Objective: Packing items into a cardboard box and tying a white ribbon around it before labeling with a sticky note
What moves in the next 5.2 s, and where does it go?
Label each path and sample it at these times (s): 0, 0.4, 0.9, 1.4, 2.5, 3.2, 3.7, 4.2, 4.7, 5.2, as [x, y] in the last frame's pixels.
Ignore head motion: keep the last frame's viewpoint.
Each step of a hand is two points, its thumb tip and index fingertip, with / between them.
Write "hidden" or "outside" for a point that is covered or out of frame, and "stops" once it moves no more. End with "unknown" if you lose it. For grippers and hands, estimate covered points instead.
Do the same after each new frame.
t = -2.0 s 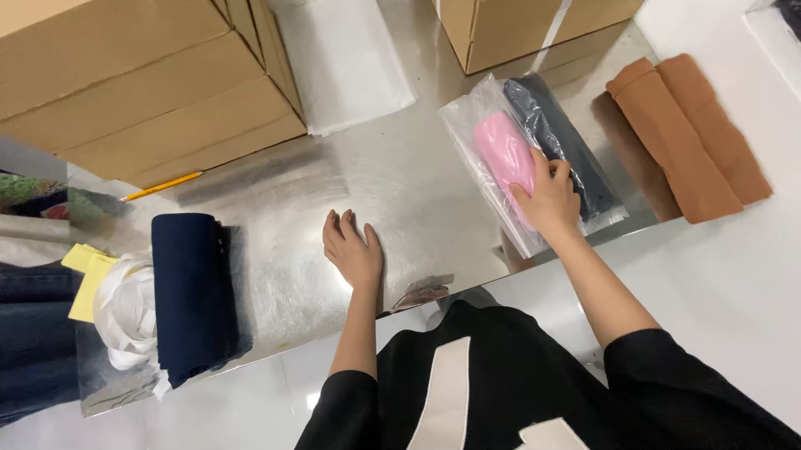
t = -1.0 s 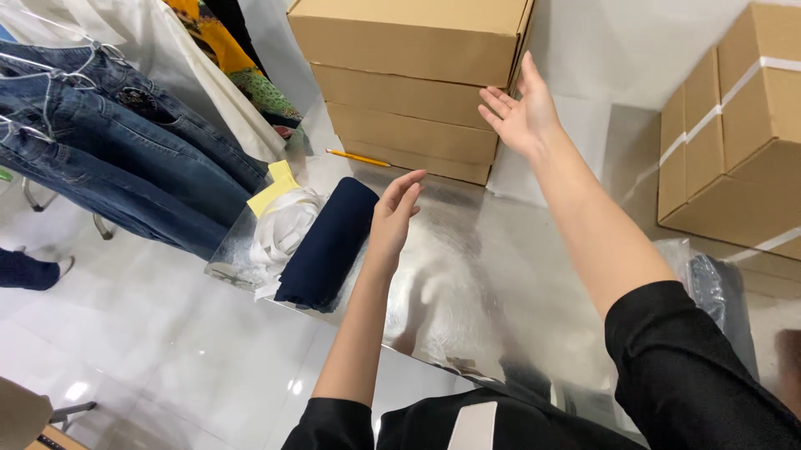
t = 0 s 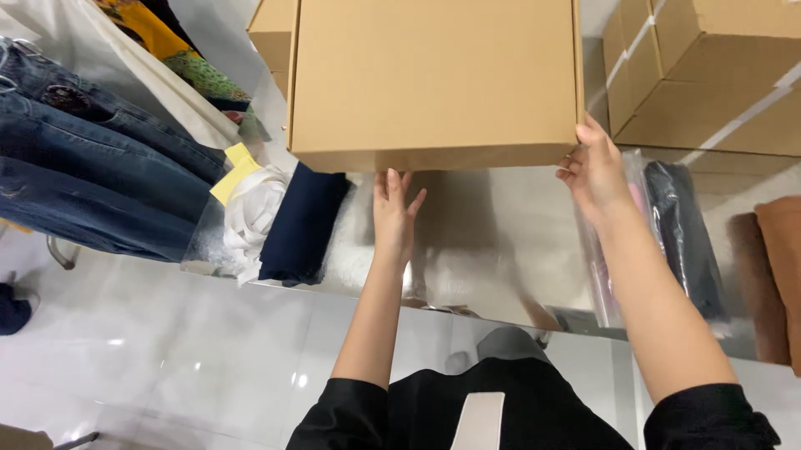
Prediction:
brown cardboard mailer box: [434, 81] [458, 161] [466, 250] [476, 236] [422, 165] [431, 180] [438, 184] [462, 183] [468, 167] [442, 184]
pink fabric roll in plastic bag: [616, 244] [616, 244] [616, 244] [616, 244] [616, 244] [602, 240] [616, 236] [501, 178] [457, 207] [464, 200]
dark gray fabric roll in plastic bag: [682, 238] [682, 238] [682, 238] [682, 238] [682, 238] [682, 238] [682, 238] [682, 238] [682, 238] [665, 242]
left hand: [390, 168]/[379, 170] [427, 271]/[417, 277] [447, 360]/[452, 357] [451, 309]/[441, 296] [447, 151]/[428, 120] [494, 250]/[485, 226] [477, 248]/[470, 232] [389, 221]/[380, 207] [363, 248]/[359, 223] [377, 246]/[362, 224]
right hand: [577, 126]/[574, 109] [591, 254]/[586, 227] [607, 296]/[596, 283] [604, 274]/[603, 253] [599, 241]/[608, 225] [590, 240]/[624, 228] [594, 243]/[640, 216] [510, 213]/[511, 147] [467, 223]/[451, 188] [648, 209]/[673, 191]

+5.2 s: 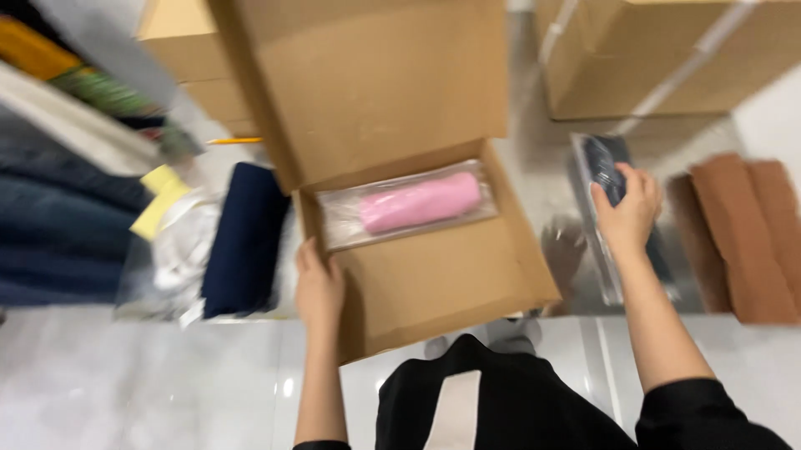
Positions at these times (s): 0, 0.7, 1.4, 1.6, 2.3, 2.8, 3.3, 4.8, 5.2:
brown cardboard mailer box: [394, 181] [392, 182] [402, 185] [403, 174] [405, 171] [406, 174] [443, 212] [443, 278] [450, 259]
dark gray fabric roll in plastic bag: [616, 212] [605, 210] [464, 142] [427, 238] [426, 254] [426, 254] [426, 254] hidden hidden
left hand: [332, 262]/[313, 241] [336, 263]/[315, 239] [313, 268]/[293, 232] [314, 264]/[300, 235] [314, 268]/[301, 230] [313, 262]/[302, 227] [287, 262]/[303, 253] [347, 364]/[333, 346] [293, 362]/[316, 326]
right hand: [596, 186]/[618, 165] [592, 226]/[638, 220] [488, 200]/[503, 157] [451, 262]/[441, 220] [482, 117]/[481, 103] [510, 129]/[505, 119] [581, 193]/[572, 202] [572, 314]/[565, 294] [621, 245]/[582, 244]

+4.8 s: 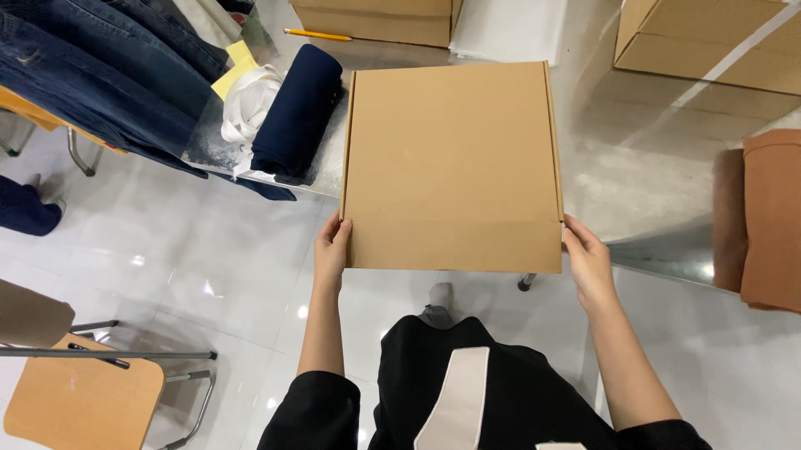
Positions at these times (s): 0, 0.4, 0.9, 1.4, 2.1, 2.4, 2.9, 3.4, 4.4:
brown cardboard mailer box: [452, 169] [462, 146] [469, 50] [466, 23] [468, 30] [471, 45] [464, 136] [468, 134] [446, 126]
left hand: [352, 219]/[344, 208] [309, 182]/[334, 172] [283, 51]/[294, 30] [287, 20]/outside outside [305, 28]/[324, 34] [346, 149]/[349, 139] [375, 170]/[371, 152] [252, 123]/[248, 122]
right hand: [561, 228]/[561, 214] [624, 166]/[590, 168] [609, 32]/[619, 6] [587, 3]/outside outside outside/[602, 11] [601, 123]/[589, 116] [424, 209]/[410, 165] [370, 172]/[376, 127]

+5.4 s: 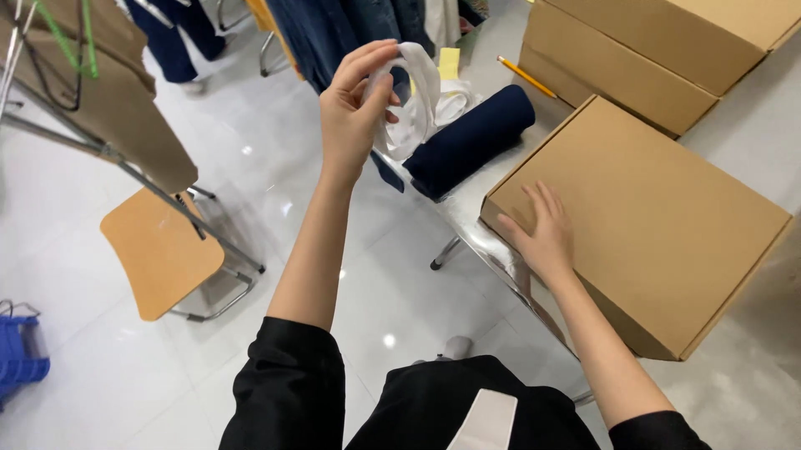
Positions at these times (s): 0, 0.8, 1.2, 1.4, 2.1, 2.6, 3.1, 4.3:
white ribbon: [411, 100] [241, 397] [256, 365] outside [256, 375] [199, 420] [227, 416] [220, 324]
left hand: [388, 78]/[397, 52] [262, 395]/[251, 346] [248, 406]/[259, 413] [247, 386]/[261, 391] [223, 398]/[232, 402] [255, 387]/[260, 392] [245, 390]/[256, 369] [193, 312]/[222, 300]
right hand: [500, 216]/[523, 187] [295, 291]/[283, 297] [351, 222]/[340, 232] [327, 319]/[308, 277] [374, 292]/[385, 298] [261, 345]/[270, 364] [327, 329]/[334, 348] [399, 368]/[402, 368]

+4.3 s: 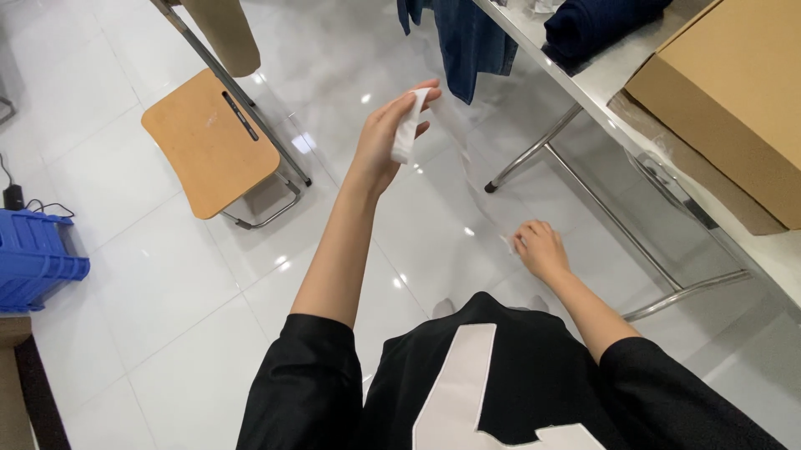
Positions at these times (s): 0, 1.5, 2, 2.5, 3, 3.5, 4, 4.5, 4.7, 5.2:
white ribbon: [432, 119] [479, 129] [481, 151] [570, 165] outside outside outside outside outside outside
left hand: [416, 95]/[437, 91] [480, 96]/[480, 109] [494, 136]/[489, 149] [506, 151]/[487, 162] [683, 146]/[653, 149] [779, 5]/[745, 16] [719, 23]/[689, 31] [685, 46]/[654, 51] [698, 43]/[671, 48] outside/[695, 4]
right hand: [517, 240]/[517, 242] [474, 128]/[484, 94] [510, 97]/[479, 149] [633, 164]/[649, 192] outside outside outside outside outside outside

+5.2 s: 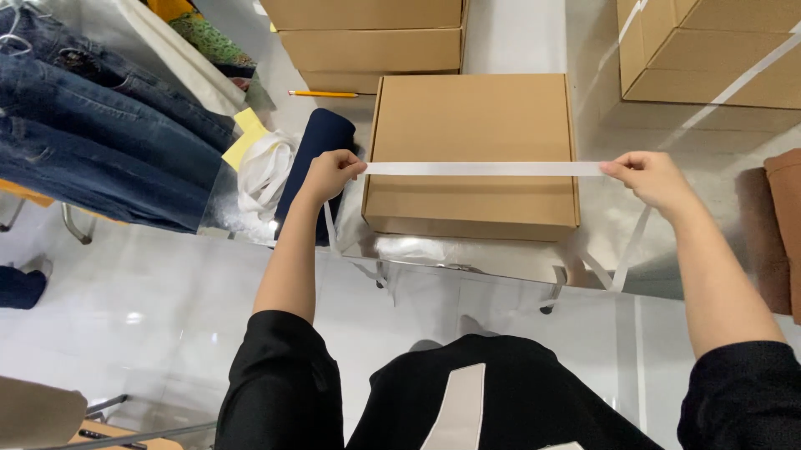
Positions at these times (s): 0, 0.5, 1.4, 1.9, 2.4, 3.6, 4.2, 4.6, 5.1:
brown cardboard mailer box: [472, 153] [472, 153] [491, 181] [509, 113] [497, 88] [492, 82] stops
white ribbon: [482, 169] [477, 145] [482, 151] [601, 172] [570, 175] [481, 156] [479, 161] [484, 161] [471, 171]
left hand: [363, 166]/[357, 175] [368, 140]/[372, 144] [367, 152]/[371, 163] [355, 141]/[360, 130] [355, 130]/[361, 134] [487, 162]/[480, 169] [490, 161]/[485, 172] [486, 169]/[481, 180] [480, 188]/[480, 185]
right hand: [600, 164]/[607, 175] [578, 144]/[579, 153] [588, 162]/[583, 163] [602, 152]/[616, 140] [598, 131]/[591, 142] [470, 155]/[475, 146] [473, 172]/[480, 151] [498, 153]/[494, 136] [430, 160]/[431, 158]

